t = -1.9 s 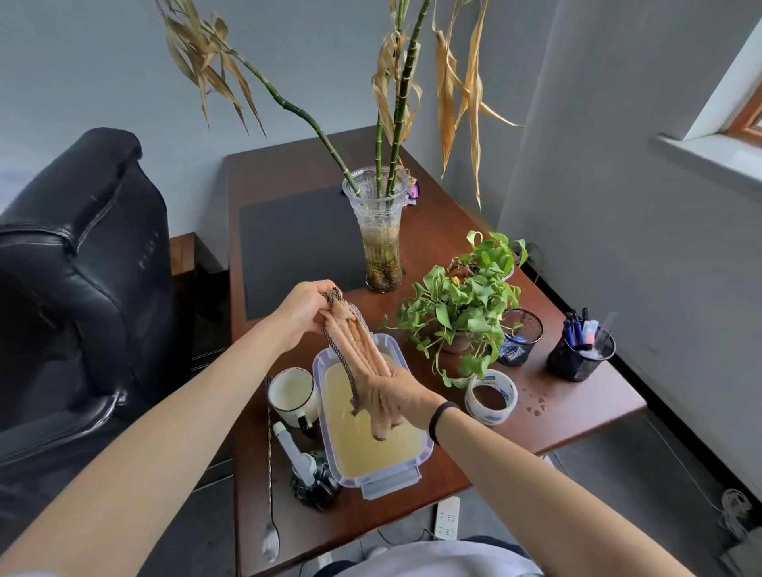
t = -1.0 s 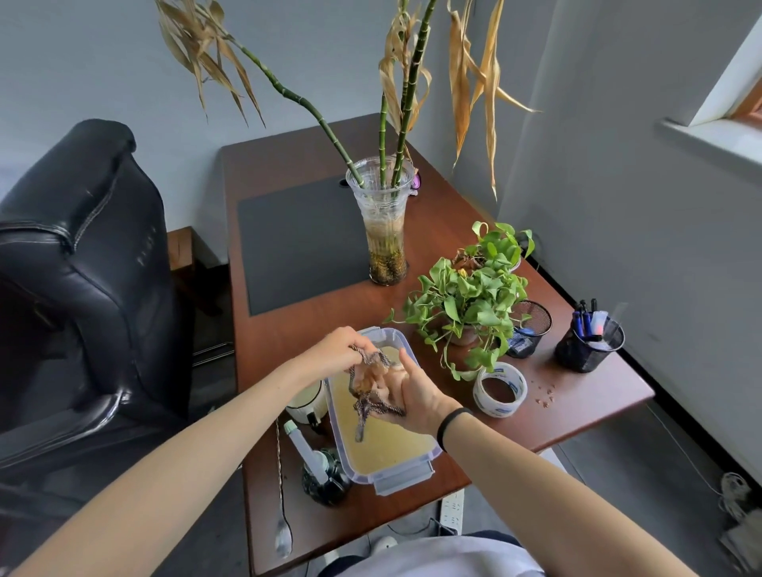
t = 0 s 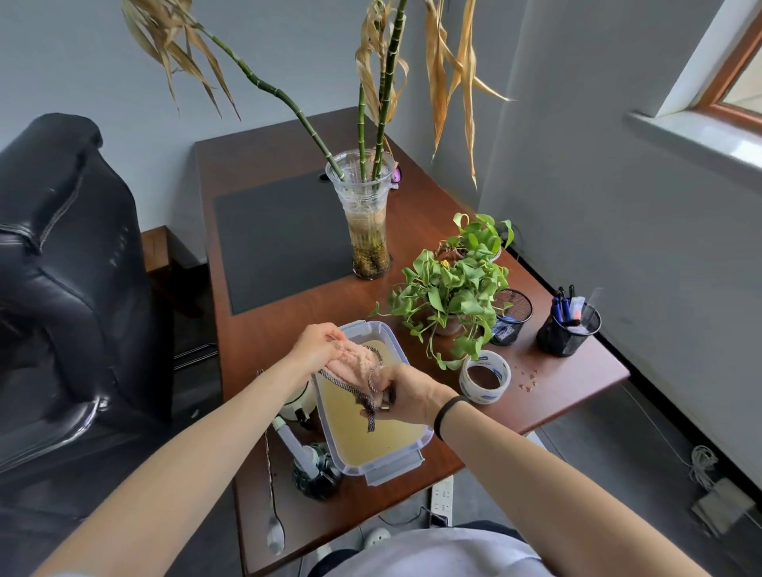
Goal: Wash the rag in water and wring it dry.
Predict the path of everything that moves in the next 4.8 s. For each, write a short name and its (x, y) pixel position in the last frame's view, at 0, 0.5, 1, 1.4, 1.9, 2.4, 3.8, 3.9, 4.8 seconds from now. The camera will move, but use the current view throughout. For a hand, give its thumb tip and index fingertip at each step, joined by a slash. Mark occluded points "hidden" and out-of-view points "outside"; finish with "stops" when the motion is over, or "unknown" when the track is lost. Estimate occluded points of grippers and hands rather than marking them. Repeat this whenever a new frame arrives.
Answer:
pink rag with dark trim: (360, 372) (362, 374) (370, 370) (374, 397) (367, 384) (353, 393) (376, 365) (370, 361) (367, 373)
left hand: (334, 355)/(346, 346) (342, 352)/(350, 345) (346, 370)/(370, 330) (379, 406)/(391, 360) (351, 379)/(348, 385) (358, 405)/(365, 396) (356, 356)/(367, 352) (350, 368)/(350, 372) (358, 386)/(357, 385)
right hand: (374, 391)/(363, 384) (367, 393)/(366, 387) (368, 371)/(363, 364) (377, 390)/(357, 379) (367, 408)/(368, 372) (371, 395)/(359, 368) (378, 383)/(382, 385) (372, 373)/(372, 363) (376, 364)/(372, 364)

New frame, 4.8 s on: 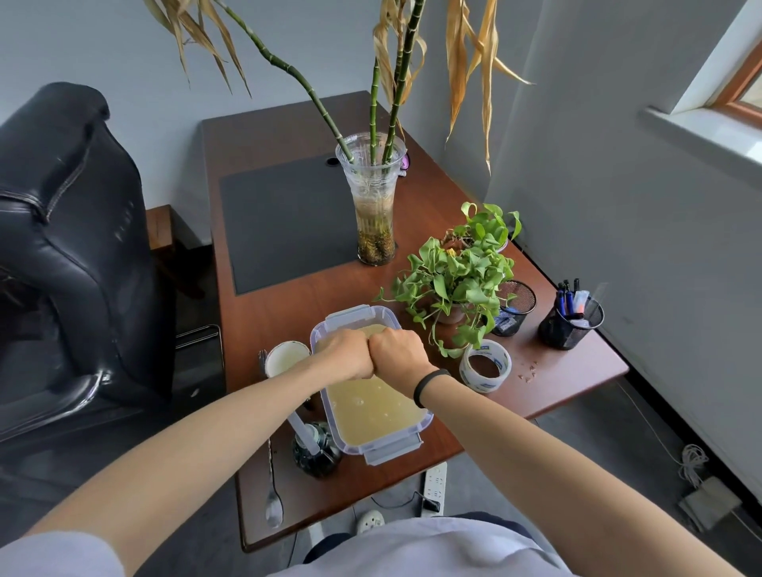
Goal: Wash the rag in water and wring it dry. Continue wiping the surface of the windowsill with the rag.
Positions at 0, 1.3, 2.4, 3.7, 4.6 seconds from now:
pink rag with dark trim: (370, 356) (371, 346) (498, 315) outside outside
left hand: (360, 368)/(359, 368) (348, 358)/(351, 342) (478, 274)/(491, 278) outside outside
right hand: (379, 347)/(375, 348) (348, 355)/(359, 359) (506, 325)/(503, 313) outside outside

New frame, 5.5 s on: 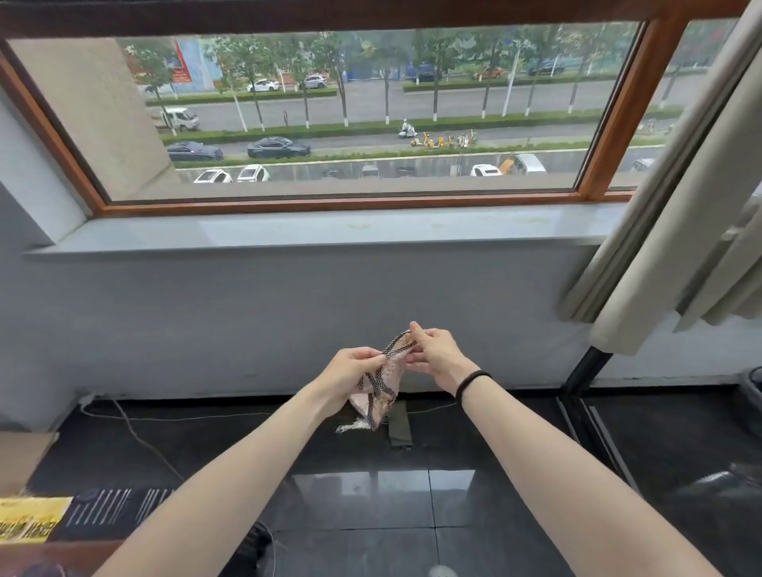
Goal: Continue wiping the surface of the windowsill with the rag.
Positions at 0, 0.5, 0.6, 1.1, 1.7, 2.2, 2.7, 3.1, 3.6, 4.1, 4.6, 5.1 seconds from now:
pink rag with dark trim: (380, 385) (384, 356) (384, 357) (389, 356) (361, 378) (356, 373) (359, 376) (360, 387) (370, 369) (387, 374) (379, 382) (384, 361)
left hand: (385, 360)/(391, 363) (347, 331)/(353, 332) (344, 331)/(349, 333) (333, 336)/(339, 332) (355, 357)/(348, 321) (350, 348)/(346, 346) (347, 343)/(339, 342) (343, 345)/(336, 342) (348, 358)/(365, 375) (344, 375)/(351, 372) (294, 341)/(313, 350) (353, 355)/(362, 357)
right hand: (408, 325)/(404, 341) (428, 338)/(414, 328) (427, 327)/(424, 334) (423, 326)/(427, 327) (360, 342)/(373, 339) (371, 324)/(366, 328) (368, 364)/(364, 343) (366, 380)/(368, 376) (370, 321)/(363, 336) (398, 340)/(402, 343) (399, 320)/(383, 344) (408, 319)/(404, 323)

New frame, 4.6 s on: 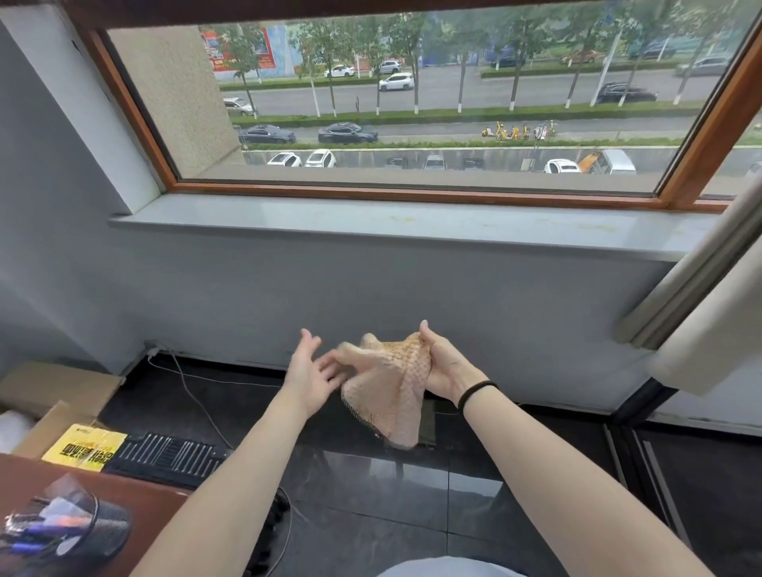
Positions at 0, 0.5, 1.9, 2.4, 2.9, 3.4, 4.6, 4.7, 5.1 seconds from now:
pink rag with dark trim: (389, 383) (398, 362) (370, 324) (375, 330) (383, 328) (427, 332) (301, 274) (295, 266) (276, 217)
left hand: (312, 329)/(331, 340) (366, 352)/(377, 355) (321, 320)/(309, 310) (315, 313)/(320, 302) (316, 324)/(330, 309) (420, 318)/(417, 290) (287, 288)/(298, 270) (281, 276)/(292, 263) (265, 209)/(269, 210)
right hand: (419, 322)/(398, 345) (430, 322)/(424, 327) (453, 316)/(416, 283) (437, 300)/(430, 288) (442, 291)/(441, 304) (427, 310)/(412, 307) (304, 264)/(299, 257) (302, 262)/(296, 253) (276, 205)/(282, 213)

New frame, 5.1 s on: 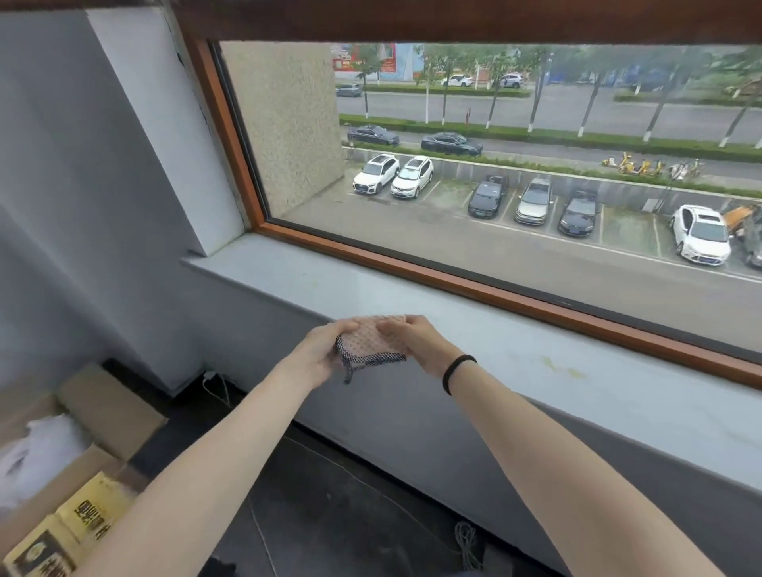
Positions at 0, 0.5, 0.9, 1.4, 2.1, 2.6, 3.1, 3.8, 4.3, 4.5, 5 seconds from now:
pink rag with dark trim: (370, 343) (322, 284) (277, 255) (240, 258) (250, 243) (257, 232) (261, 238) (245, 239) (228, 251) (237, 257) (199, 257)
left hand: (357, 329)/(362, 328) (310, 268)/(321, 273) (281, 252)/(275, 250) (247, 250)/(237, 241) (251, 245)/(251, 244) (246, 236)/(257, 233) (260, 237)/(263, 240) (244, 242)/(247, 246) (217, 255)/(232, 247) (223, 265)/(239, 255) (179, 258)/(200, 253)
right hand: (374, 327)/(379, 332) (328, 285)/(334, 290) (276, 258)/(286, 262) (302, 250)/(304, 247) (306, 246)/(302, 228) (313, 249)/(304, 229) (311, 249)/(303, 229) (303, 251)/(305, 233) (298, 251)/(303, 231) (294, 252)/(303, 231) (288, 252)/(307, 236)

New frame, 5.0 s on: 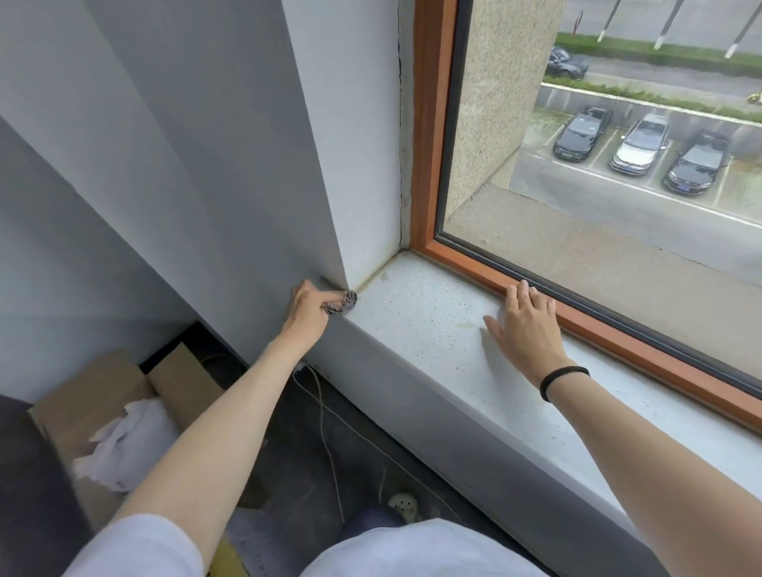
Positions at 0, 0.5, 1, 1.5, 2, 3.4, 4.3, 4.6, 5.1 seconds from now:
pink rag with dark trim: (337, 302) (318, 294) (339, 308) (381, 304) (442, 307) (477, 324) (452, 282) (459, 280) (472, 280)
left hand: (310, 306)/(337, 293) (297, 293)/(322, 290) (325, 306)/(348, 298) (365, 312)/(382, 296) (420, 314)/(442, 298) (452, 318)/(484, 321) (431, 282)/(459, 276) (437, 281)/(466, 278) (456, 281)/(481, 279)
right hand: (488, 320)/(517, 290) (491, 314)/(516, 289) (502, 315)/(517, 293) (517, 312)/(517, 287) (531, 317)/(516, 278) (538, 324)/(517, 276) (556, 311)/(531, 266) stops

